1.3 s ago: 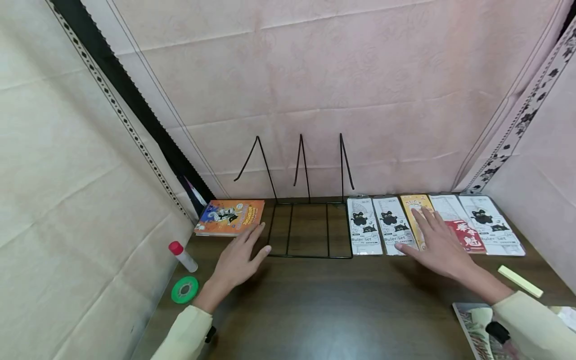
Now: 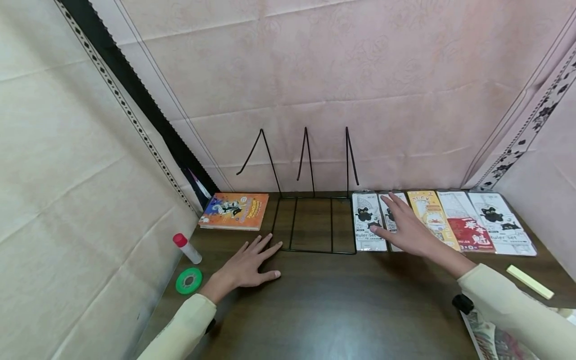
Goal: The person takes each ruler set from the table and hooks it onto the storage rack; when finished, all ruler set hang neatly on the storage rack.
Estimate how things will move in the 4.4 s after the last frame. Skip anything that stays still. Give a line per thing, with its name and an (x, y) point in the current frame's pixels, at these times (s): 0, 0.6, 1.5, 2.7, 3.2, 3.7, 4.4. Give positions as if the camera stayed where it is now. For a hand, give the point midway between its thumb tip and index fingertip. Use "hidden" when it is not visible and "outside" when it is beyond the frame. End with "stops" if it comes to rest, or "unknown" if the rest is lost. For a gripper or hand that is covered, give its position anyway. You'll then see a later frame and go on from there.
white ruler set with black cartoon: (368, 222) (368, 222) (368, 222) (369, 221) (373, 220) (359, 216) (333, 210)
right hand: (375, 211) (381, 210) (372, 213) (373, 213) (376, 216) (362, 215) (338, 209)

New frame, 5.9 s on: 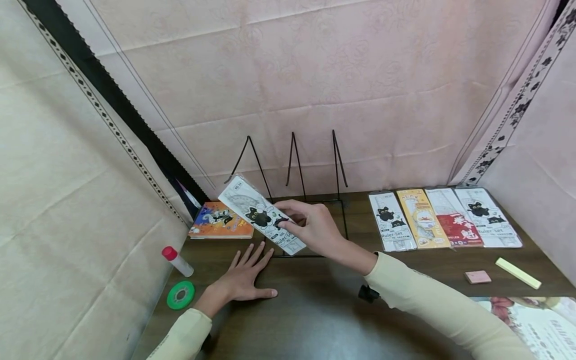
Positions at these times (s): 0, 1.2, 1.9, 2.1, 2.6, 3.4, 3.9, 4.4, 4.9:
white ruler set with black cartoon: (263, 215) (263, 212) (268, 197) (268, 191) (269, 181) (269, 176) (268, 175) (257, 172) (257, 172)
right hand: (274, 217) (275, 214) (275, 199) (274, 195) (274, 184) (277, 178) (279, 183) (286, 184) (304, 189)

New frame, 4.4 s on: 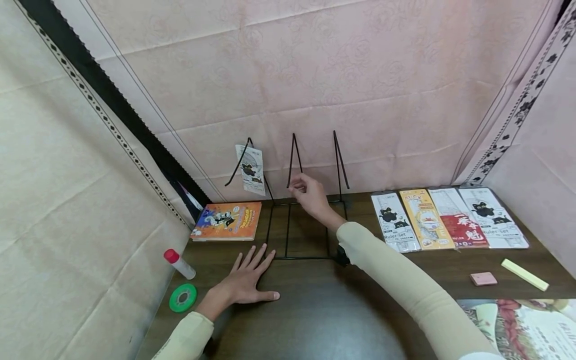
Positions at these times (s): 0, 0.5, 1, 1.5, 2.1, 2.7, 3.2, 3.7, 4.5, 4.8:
right hand: (287, 186) (306, 190) (343, 193) (367, 189) (391, 195) (396, 207) (392, 210) (392, 211) (382, 217) (379, 217)

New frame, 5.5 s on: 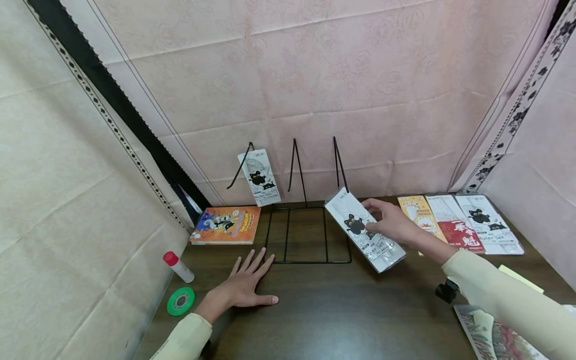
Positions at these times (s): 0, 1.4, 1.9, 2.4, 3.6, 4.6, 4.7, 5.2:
white ruler set with black cartoon: (364, 230) (325, 220) (325, 216) (324, 208) (313, 184) (300, 179) stops
right hand: (360, 218) (335, 218) (333, 213) (330, 205) (318, 181) (306, 183) (306, 184) (321, 193)

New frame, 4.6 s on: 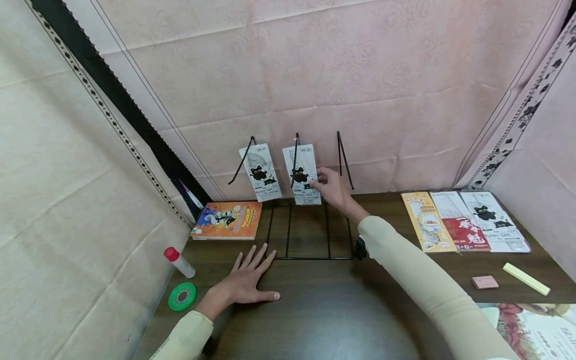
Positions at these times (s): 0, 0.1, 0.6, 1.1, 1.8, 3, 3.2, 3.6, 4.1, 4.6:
right hand: (308, 179) (309, 180) (324, 189) (356, 190) (399, 190) (423, 209) (423, 210) (424, 207) (426, 208) (418, 206)

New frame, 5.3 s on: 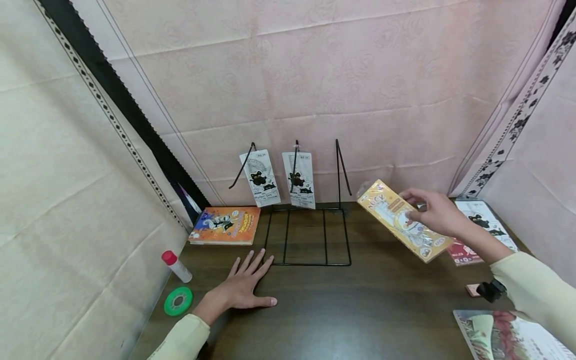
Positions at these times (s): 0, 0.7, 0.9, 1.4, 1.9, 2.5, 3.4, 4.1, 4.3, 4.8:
yellow ruler set: (405, 221) (387, 219) (385, 216) (382, 215) (376, 207) (369, 196) (348, 185) (339, 180) stops
right hand: (400, 208) (394, 214) (393, 212) (390, 210) (382, 202) (373, 190) (353, 181) (346, 180) stops

